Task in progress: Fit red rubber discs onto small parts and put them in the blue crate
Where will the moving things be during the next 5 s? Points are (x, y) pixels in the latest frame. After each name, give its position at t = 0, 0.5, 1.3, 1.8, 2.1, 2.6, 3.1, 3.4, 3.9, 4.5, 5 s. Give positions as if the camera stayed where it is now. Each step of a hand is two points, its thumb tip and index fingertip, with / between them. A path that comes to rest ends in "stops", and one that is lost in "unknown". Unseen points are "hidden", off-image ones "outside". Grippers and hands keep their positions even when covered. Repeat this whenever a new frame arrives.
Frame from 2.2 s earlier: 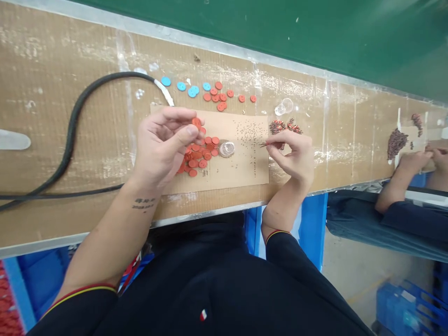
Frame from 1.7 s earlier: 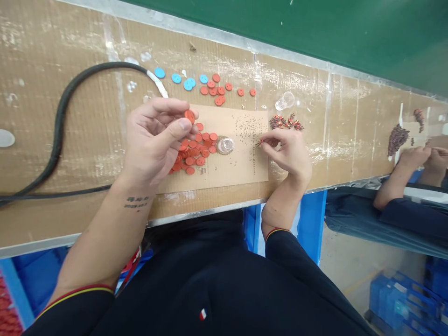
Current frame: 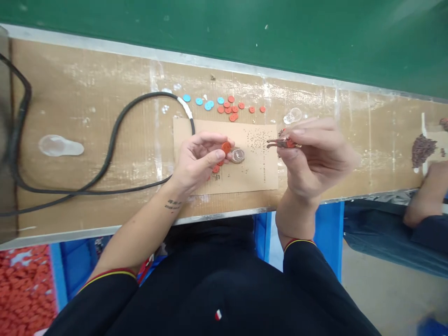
red rubber disc: (226, 147) (223, 153) (226, 152) (225, 152) (227, 154) (230, 159) (229, 158) (230, 157) (230, 156) (231, 154) (232, 157)
small copper and red part with wire leads: (283, 144) (242, 153) (233, 152) (232, 154) (234, 154) (238, 160) (238, 161) (239, 161) (237, 159) stops
left hand: (229, 155)/(224, 142) (224, 154)/(223, 146) (226, 152)/(220, 158) (224, 152)/(223, 159) (214, 154)/(227, 159) (211, 161)/(229, 160) (209, 164)/(226, 160) (212, 168)/(227, 161) (212, 169)/(226, 159) (211, 168)/(225, 157) (217, 173)/(228, 158)
right hand: (274, 147)/(269, 139) (244, 158)/(239, 150) (234, 156)/(227, 152) (233, 156)/(230, 157) (235, 158)/(235, 157) (235, 166)/(240, 161) (233, 173)/(243, 164) (233, 173)/(241, 165) (232, 168)/(237, 165) (235, 163)/(237, 161) (233, 168)/(238, 159)

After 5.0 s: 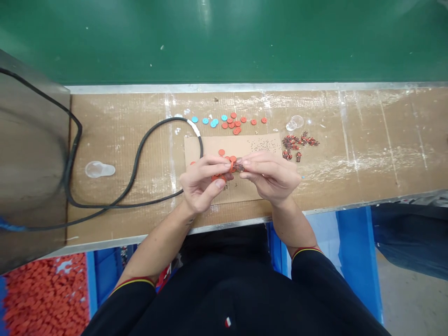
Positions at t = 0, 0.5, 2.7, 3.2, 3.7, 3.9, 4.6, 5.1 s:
red rubber disc: (233, 167) (233, 167) (323, 198) hidden hidden hidden hidden hidden
small copper and red part with wire leads: (239, 166) (239, 165) (325, 198) hidden hidden hidden hidden hidden
small copper and red part with wire leads: hidden hidden hidden hidden hidden hidden (297, 148) (260, 161)
right hand: (235, 177)/(238, 169) (237, 178)/(239, 167) (321, 199)/(323, 192) (325, 202)/(325, 196) (362, 192)/(359, 187) (303, 154)/(302, 155) (290, 151)/(289, 138) (251, 168)/(260, 162)

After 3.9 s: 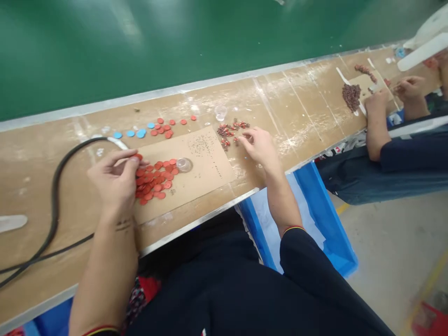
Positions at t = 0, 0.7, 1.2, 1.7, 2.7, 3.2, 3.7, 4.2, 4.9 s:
red rubber disc: (139, 158) (140, 159) (141, 160) (130, 160) (125, 153) (130, 153) (133, 150) (134, 149) (130, 149)
small copper and red part with wire leads: hidden (208, 134) (189, 156) (185, 158) (182, 161) (181, 159) (182, 157) (184, 160) (183, 161)
left hand: (141, 155)/(136, 151) (149, 159)/(149, 155) (144, 158)/(139, 156) (127, 151)/(126, 152) (124, 148)/(122, 148) (135, 154)/(126, 148) (134, 155)/(128, 146) (136, 152)/(127, 145) (126, 149)/(120, 148)
right hand: (239, 139)/(240, 140) (204, 139)/(200, 127) (182, 165)/(192, 157) (180, 163)/(183, 160) (184, 163)/(176, 164) (180, 163)/(178, 162) (183, 160)/(178, 158) (184, 164)/(179, 162) (185, 162)/(180, 165)

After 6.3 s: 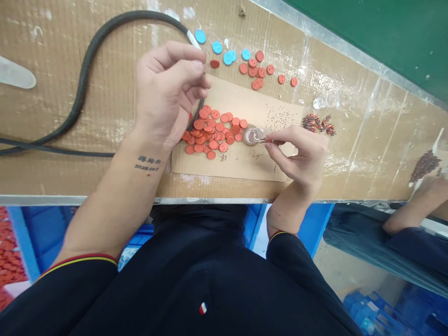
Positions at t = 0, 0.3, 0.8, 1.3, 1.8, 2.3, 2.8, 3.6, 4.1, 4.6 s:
red rubber disc: (214, 64) (222, 53) (219, 58) (196, 26) (176, 19) hidden hidden (179, 80) (181, 68) (183, 54)
small copper and red part with wire leads: (267, 140) (268, 142) (271, 142) (276, 141) (265, 139) (263, 140) (262, 141) (263, 140) stops
left hand: (204, 70)/(202, 60) (215, 85)/(219, 60) (218, 67)/(227, 65) (220, 38)/(194, 20) (161, 19)/(172, 1) (170, 25)/(185, 15) (184, 50)/(188, 41) (186, 55)/(197, 38) (172, 78)/(152, 17) (184, 73)/(162, 24)

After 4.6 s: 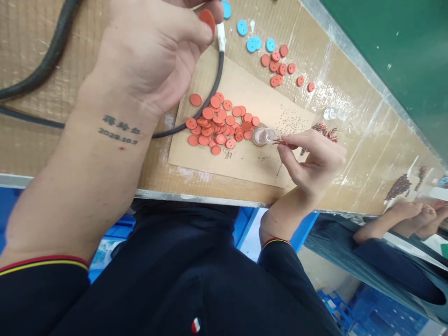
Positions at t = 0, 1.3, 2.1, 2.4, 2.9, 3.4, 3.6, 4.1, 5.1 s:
red rubber disc: (207, 22) hidden (231, 6) (281, 79) (297, 132) (298, 140) (294, 141) (294, 137) (293, 137)
small copper and red part with wire leads: (280, 142) (275, 140) (312, 141) (326, 151) (355, 161) (350, 156) (345, 159) (353, 151) (343, 154)
left hand: (202, 48)/outside (185, 2)/outside (234, 13)/outside (292, 90)/(284, 66) (311, 146)/(296, 122) (304, 153)/(296, 129) (305, 154)/(289, 131) (301, 153)/(286, 129) (304, 151)/(283, 128)
right hand: (282, 143)/(274, 142) (279, 142)/(268, 142) (307, 148)/(320, 143) (319, 157)/(330, 149) (353, 172)/(363, 158) (354, 165)/(348, 151) (355, 167)/(341, 151) (343, 163)/(356, 147) (349, 168)/(334, 146)

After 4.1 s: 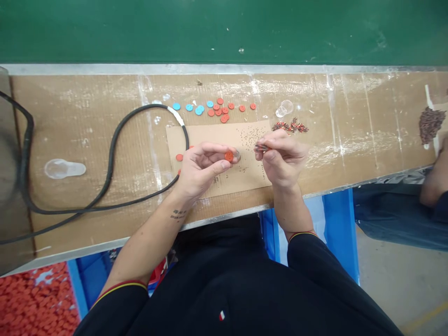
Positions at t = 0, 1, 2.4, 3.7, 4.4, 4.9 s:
small copper and red part with wire leads: (264, 147) (264, 150) (261, 148) (243, 157) (243, 158) (240, 160)
right hand: (264, 157)/(264, 145) (268, 158)/(260, 147) (256, 155)/(266, 147) (240, 165)/(244, 158) (239, 165)/(245, 156) (235, 167)/(238, 161)

